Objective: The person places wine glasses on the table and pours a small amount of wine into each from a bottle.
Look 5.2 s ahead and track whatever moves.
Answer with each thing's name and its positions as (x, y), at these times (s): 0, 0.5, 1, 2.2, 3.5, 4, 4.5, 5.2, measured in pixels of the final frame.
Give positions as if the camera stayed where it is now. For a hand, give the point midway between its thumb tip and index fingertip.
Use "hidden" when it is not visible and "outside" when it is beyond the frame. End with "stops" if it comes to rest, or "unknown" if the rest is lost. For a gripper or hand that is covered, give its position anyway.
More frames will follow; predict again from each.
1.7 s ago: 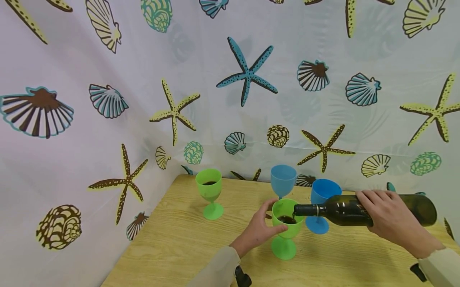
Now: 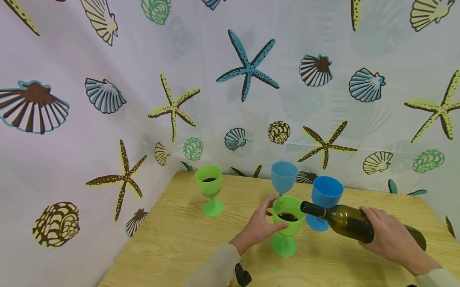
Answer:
dark green wine bottle: (365, 227) (359, 227) (360, 229) (371, 226) (371, 222) stops
green plastic wine glass: (287, 224) (287, 224) (287, 224) (287, 224) (263, 204) (251, 192) (245, 185) (244, 181)
left hand: (266, 201) (266, 201) (266, 201) (267, 201) (247, 185) (237, 173) (230, 167) (230, 164)
right hand: (334, 217) (329, 217) (330, 219) (340, 215) (341, 210) stops

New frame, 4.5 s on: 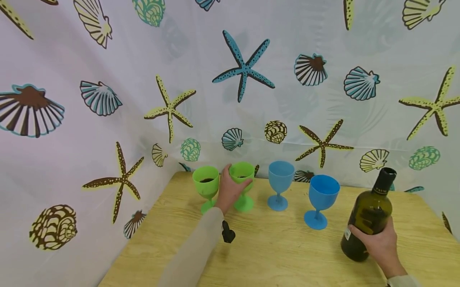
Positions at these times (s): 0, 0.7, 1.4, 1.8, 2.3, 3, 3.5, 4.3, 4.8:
light blue plastic wine glass: (280, 183) (280, 183) (280, 183) (280, 183) (280, 183) (280, 183) (281, 190) (279, 208) (278, 216)
left hand: (228, 168) (227, 165) (228, 171) (248, 181) (258, 172) (262, 169) (263, 176) (263, 192) (261, 199)

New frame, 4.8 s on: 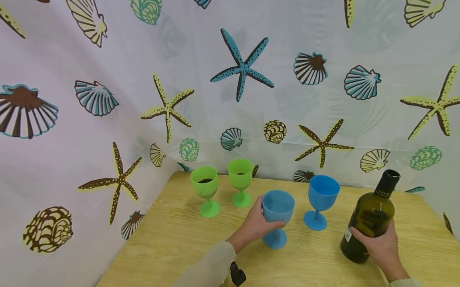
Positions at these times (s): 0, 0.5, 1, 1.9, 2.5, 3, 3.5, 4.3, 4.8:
dark green wine bottle: (369, 220) (363, 223) (354, 225) (352, 228) (356, 221) (358, 218) (358, 215) (361, 213) (362, 211)
light blue plastic wine glass: (277, 217) (275, 222) (275, 225) (276, 228) stops
right hand: (338, 209) (333, 214) (326, 216) (325, 217) (325, 213) (330, 209) (328, 208) stops

